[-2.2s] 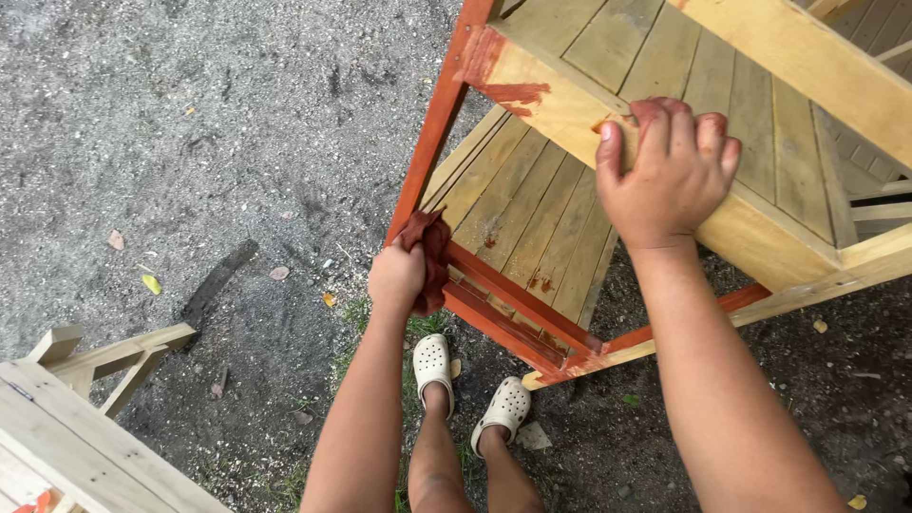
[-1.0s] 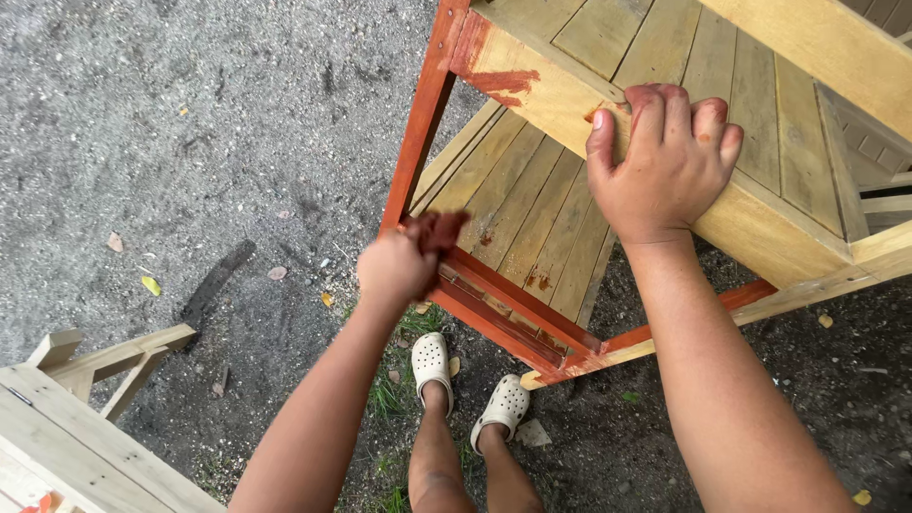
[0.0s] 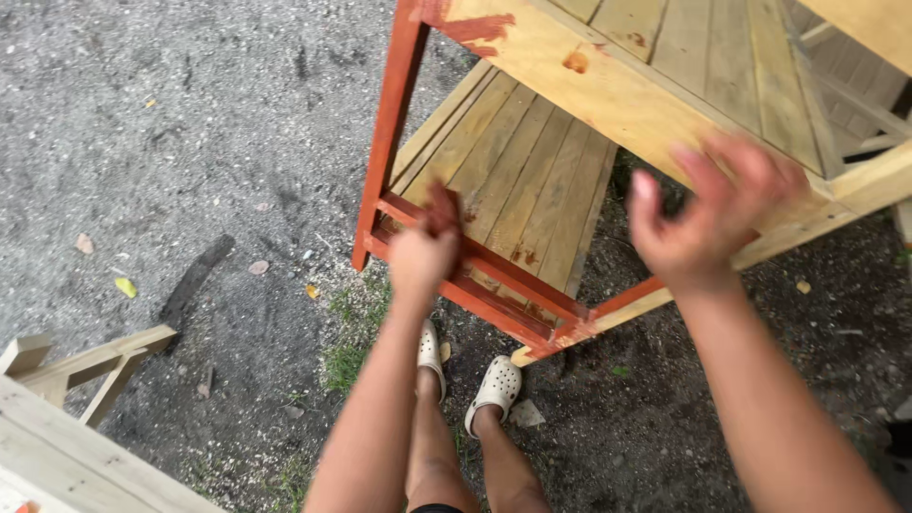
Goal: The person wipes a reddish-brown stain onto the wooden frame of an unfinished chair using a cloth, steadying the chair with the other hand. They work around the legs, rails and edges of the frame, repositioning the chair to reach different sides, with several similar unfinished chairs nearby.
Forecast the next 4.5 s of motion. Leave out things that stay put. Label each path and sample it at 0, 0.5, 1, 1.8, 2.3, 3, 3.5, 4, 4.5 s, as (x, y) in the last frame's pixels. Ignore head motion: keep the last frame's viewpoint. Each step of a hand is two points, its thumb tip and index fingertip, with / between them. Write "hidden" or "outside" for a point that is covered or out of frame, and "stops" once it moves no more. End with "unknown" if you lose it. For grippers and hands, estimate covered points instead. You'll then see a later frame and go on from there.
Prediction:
reddish-brown stained cloth: (443, 217) (572, 290) (569, 337) (565, 380) (424, 199) (610, 308) (733, 284) (671, 341) (599, 396)
left hand: (451, 231)/(436, 228) (587, 309)/(568, 302) (572, 333)/(561, 323) (561, 367)/(560, 367) (435, 218)/(421, 210) (619, 302)/(601, 302) (745, 242)/(751, 238) (667, 311)/(670, 296) (578, 392)/(588, 346)
right hand: (652, 176)/(689, 152) (718, 269)/(716, 260) (717, 268)/(714, 257) (719, 269)/(711, 258) (718, 267)/(708, 260) (722, 272)/(710, 262) (804, 288)/(729, 259) (833, 349)/(749, 317) (775, 337)/(739, 312)

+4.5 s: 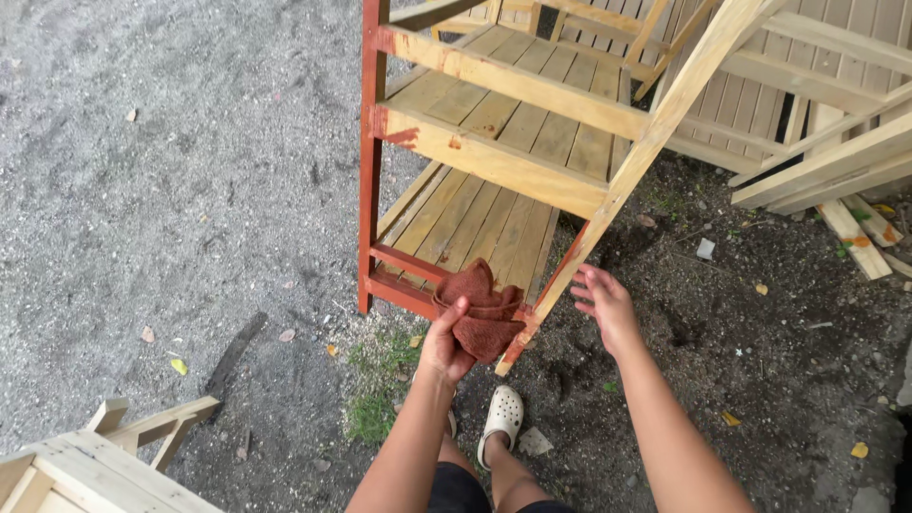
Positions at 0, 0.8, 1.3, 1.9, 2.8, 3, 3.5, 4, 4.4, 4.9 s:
reddish-brown stained cloth: (482, 311) (449, 378) (467, 384) (493, 361) (475, 363) (493, 358) (491, 357) (491, 359) (485, 385) (497, 358)
left hand: (461, 301)/(478, 289) (437, 366)/(444, 359) (459, 371)/(457, 364) (500, 367)/(494, 351) (476, 374)/(476, 365) (498, 360)/(494, 359) (500, 366)/(490, 361) (494, 371)/(493, 352) (488, 385)/(483, 376) (500, 358)/(483, 363)
right hand: (589, 270)/(579, 265) (551, 354)/(542, 352) (536, 344)/(534, 338) (512, 344)/(507, 354) (515, 346)/(509, 351) (514, 346)/(508, 351) (515, 347)/(510, 352) (515, 347)/(510, 349) (524, 354)/(522, 351) (544, 343)/(536, 333)

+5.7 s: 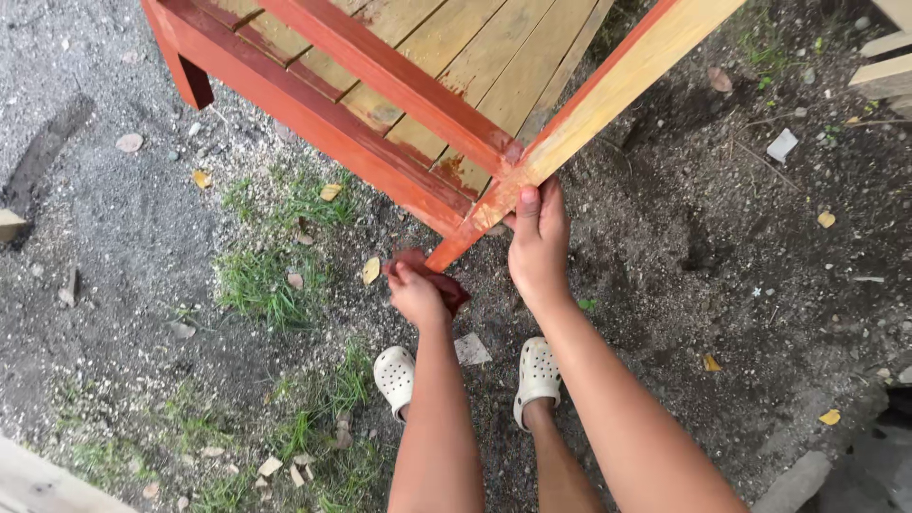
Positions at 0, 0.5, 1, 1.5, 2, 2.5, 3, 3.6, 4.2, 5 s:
reddish-brown stained cloth: (432, 281) (423, 256) (418, 300) (443, 282) (519, 193) hidden (568, 185) hidden (776, 40) hidden
partly red-stained wooden chair frame: (442, 74) (447, 68) (467, 63) outside outside outside stops
left hand: (398, 264)/(391, 266) (420, 245)/(402, 256) (391, 280)/(388, 273) (393, 268)/(379, 262) (508, 163)/(476, 168) unknown

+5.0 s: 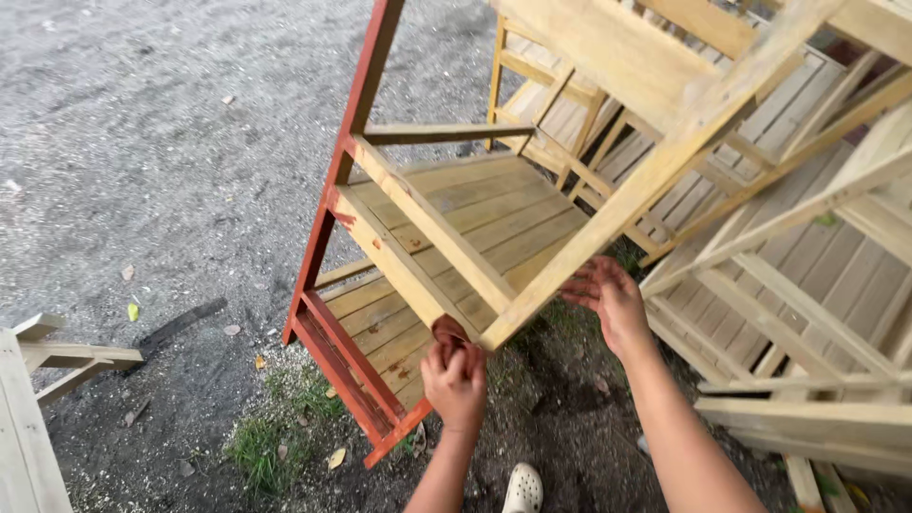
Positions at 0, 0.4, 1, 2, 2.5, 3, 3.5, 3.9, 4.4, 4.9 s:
reddish-brown stained cloth: (452, 339) (511, 308) (765, 83) (701, 130) outside outside (560, 270) (816, 38) (792, 48) (552, 292)
left hand: (479, 348)/(470, 358) (543, 310)/(532, 314) (837, 92)/(806, 96) (725, 174)/(721, 162) (909, 8)/outside (864, 59)/(897, 23) (576, 305)/(573, 289) (847, 76)/(843, 24) (816, 97)/(799, 30) (574, 313)/(549, 285)
right hand: (602, 260)/(583, 255) (669, 191)/(645, 186) (839, 87)/(772, 67) (771, 80)/(739, 80) (789, 76)/(756, 54) (768, 87)/(754, 63) (776, 80)/(772, 44) (759, 205)/(716, 173) (760, 213)/(659, 208) (659, 262)/(576, 258)

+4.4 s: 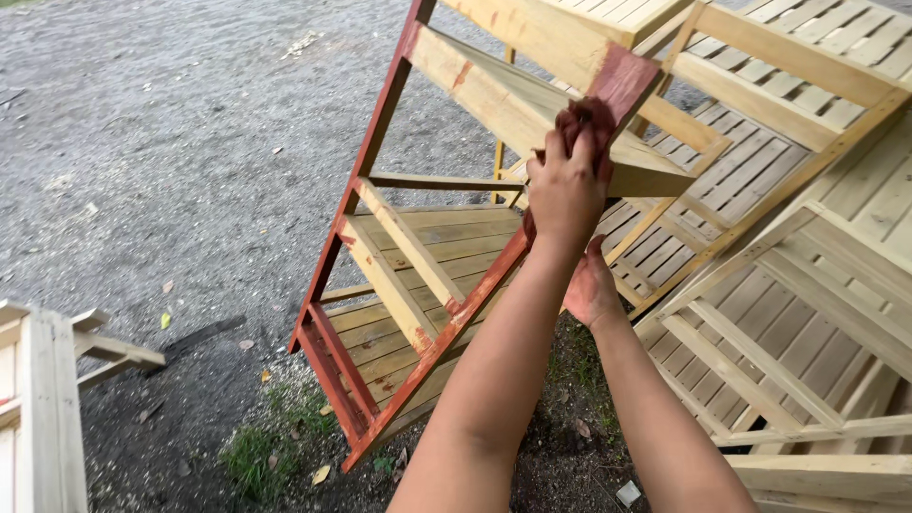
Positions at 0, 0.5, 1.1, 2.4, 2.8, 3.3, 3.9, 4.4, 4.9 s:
reddish-brown stained cloth: (586, 128) (472, 286) (409, 365) (484, 294) (488, 287) (627, 110) (570, 172) (456, 322) (392, 400)
left hand: (607, 157)/(586, 119) (488, 303)/(469, 280) (424, 373)/(408, 360) (495, 305)/(483, 293) (506, 285)/(490, 275) (725, 13)/outside (594, 196)/(568, 176) (466, 331)/(446, 320) (394, 403)/(384, 397)
right hand: (604, 233)/(548, 230) (543, 266)/(495, 265) (482, 334)/(464, 321) (518, 274)/(486, 273) (576, 244)/(539, 244) (673, 230)/(652, 222) (634, 219)/(601, 220) (519, 313)/(504, 314) (437, 386)/(451, 348)

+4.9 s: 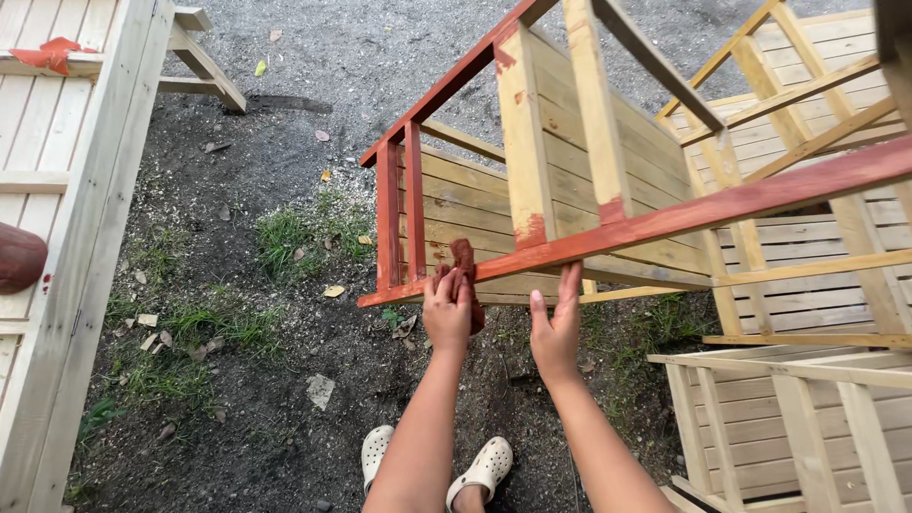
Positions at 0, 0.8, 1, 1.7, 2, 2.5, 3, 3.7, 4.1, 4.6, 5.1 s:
reddish-brown stained cloth: (463, 275) (393, 287) (369, 295) (329, 294) (363, 299) (430, 280) (566, 248) outside hidden (541, 47) (339, 130)
left hand: (464, 280)/(455, 266) (395, 292)/(389, 283) (370, 295)/(365, 288) (316, 284)/(317, 282) (352, 279)/(349, 282) (419, 255)/(412, 260) (573, 220)/(545, 228) outside unknown
right hand: (535, 294)/(579, 261) (458, 282)/(514, 270) (422, 304)/(463, 286) (431, 300)/(439, 284) (445, 307)/(449, 293) (492, 297)/(494, 281) (641, 293)/(638, 273) outside outside (702, 282)/(694, 268) (509, 215)/(508, 207)

